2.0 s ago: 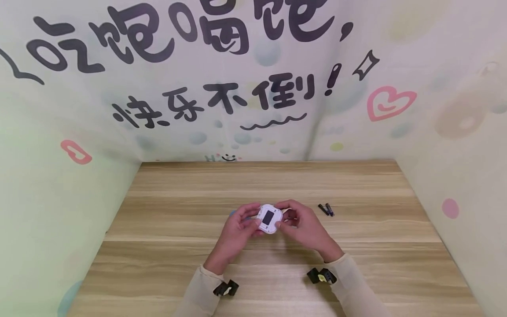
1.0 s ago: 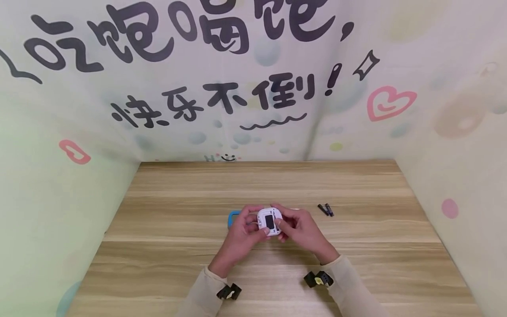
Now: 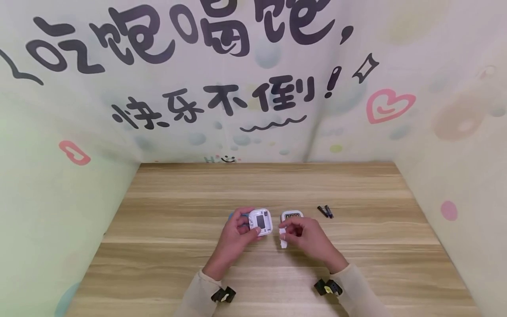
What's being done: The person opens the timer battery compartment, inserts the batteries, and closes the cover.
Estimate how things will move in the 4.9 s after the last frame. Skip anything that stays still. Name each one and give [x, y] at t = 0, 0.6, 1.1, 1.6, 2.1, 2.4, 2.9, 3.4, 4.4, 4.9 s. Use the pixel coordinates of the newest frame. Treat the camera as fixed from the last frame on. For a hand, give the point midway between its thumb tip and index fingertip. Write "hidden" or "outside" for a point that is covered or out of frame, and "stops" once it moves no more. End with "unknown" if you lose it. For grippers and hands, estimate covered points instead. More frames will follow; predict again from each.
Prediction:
white battery cover: [283, 238] [287, 251] stops
black AAA battery: [329, 211] [329, 211] [329, 211] [329, 211] [329, 211] [329, 211] [330, 211] [331, 211] [301, 211] [282, 217]
right hand: [279, 233] [281, 246] [282, 244] [300, 218] [322, 205] [324, 208] [325, 214] [327, 213] [299, 213] [280, 219]

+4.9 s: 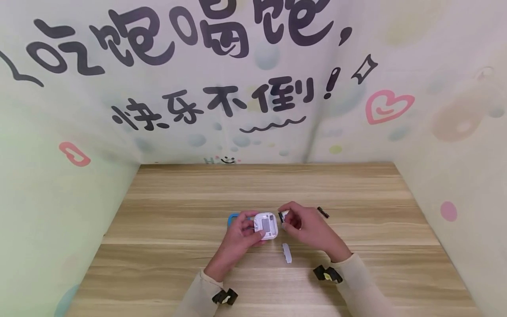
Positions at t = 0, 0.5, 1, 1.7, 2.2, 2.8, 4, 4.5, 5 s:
black AAA battery: [281, 217] [273, 222] [273, 223] [272, 224] [272, 224] [274, 224] [265, 227] stops
right hand: [280, 219] [271, 226] [268, 224] [267, 221] [268, 221] [270, 220] [284, 254] [286, 257] [284, 247]

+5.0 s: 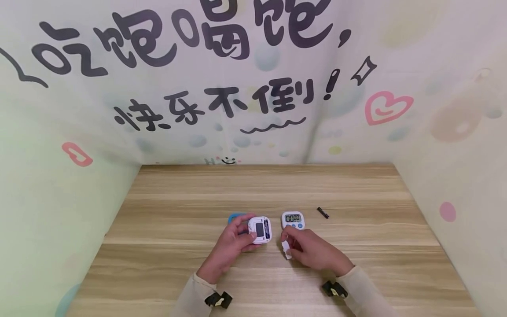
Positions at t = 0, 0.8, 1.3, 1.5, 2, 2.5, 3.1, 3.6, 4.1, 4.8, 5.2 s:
white battery cover: [287, 250] [275, 228] [273, 231] [272, 231] [274, 232] [275, 230] [275, 227] [273, 222] hidden hidden hidden
right hand: [284, 247] [274, 225] [271, 226] [271, 225] [271, 229] [271, 227] [270, 226] [271, 221] [266, 224] [264, 223] [262, 224]

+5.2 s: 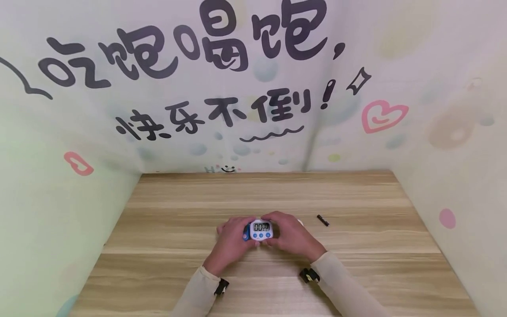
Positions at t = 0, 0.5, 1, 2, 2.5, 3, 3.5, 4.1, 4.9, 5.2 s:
blue digital timer: [246, 232] [246, 232] [246, 232] [241, 233] [241, 233] [244, 231] [261, 230] [265, 232] [262, 232] [260, 233]
left hand: [256, 231] [260, 234] [262, 234] [241, 231] [235, 232] [237, 230] [253, 229] stops
right hand: [262, 231] [264, 231] [265, 232] [247, 229] [241, 232] [244, 229] [260, 228] stops

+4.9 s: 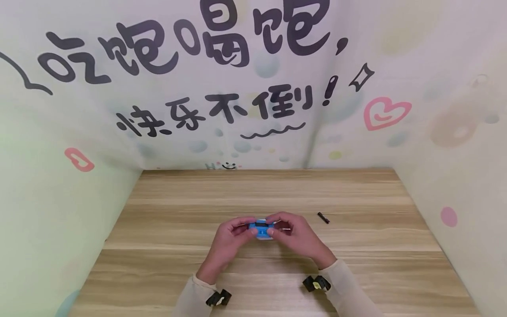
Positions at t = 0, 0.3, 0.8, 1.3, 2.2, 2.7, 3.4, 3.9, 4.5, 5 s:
blue battery cover: hidden [262, 237] [263, 236] [271, 228] [273, 226] [275, 227] [275, 225] [277, 237] [286, 258] [288, 264]
right hand: [265, 226] [265, 226] [265, 226] [264, 226] [265, 220] [265, 221] [268, 217] [271, 229] [282, 252] [284, 259]

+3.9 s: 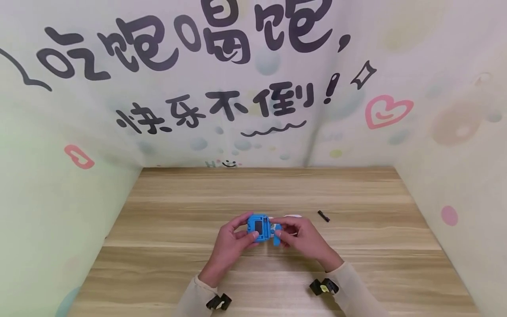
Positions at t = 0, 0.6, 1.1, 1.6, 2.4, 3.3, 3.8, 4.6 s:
blue battery cover: [277, 235] [286, 256] [288, 263] stops
right hand: [272, 227] [282, 251] [284, 257] [284, 259] [292, 232] [319, 207] [320, 216] [314, 212]

